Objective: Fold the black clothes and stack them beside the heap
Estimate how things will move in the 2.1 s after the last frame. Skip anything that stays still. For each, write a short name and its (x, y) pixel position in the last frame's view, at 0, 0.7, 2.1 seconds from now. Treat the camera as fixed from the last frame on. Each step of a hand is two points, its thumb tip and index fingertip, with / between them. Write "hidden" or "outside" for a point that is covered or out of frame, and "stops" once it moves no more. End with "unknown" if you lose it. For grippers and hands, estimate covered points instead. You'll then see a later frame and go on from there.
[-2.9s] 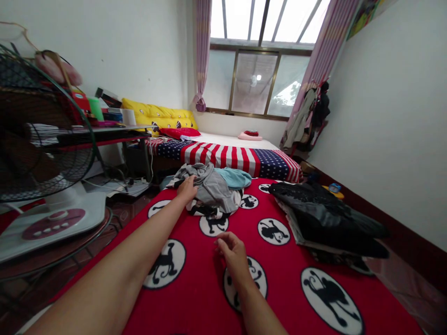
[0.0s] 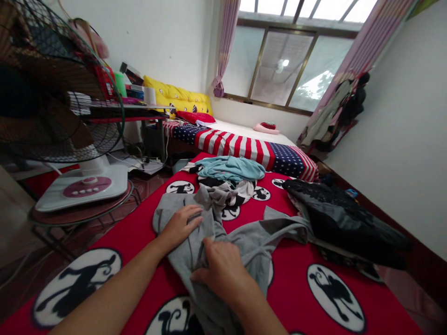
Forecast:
grey garment: (218, 238) (244, 210) (238, 235)
left hand: (202, 217)/(204, 211) (178, 200)/(177, 194) (194, 208)/(194, 203)
right hand: (196, 273)/(203, 249) (263, 208)/(268, 197) (234, 269)/(237, 284)

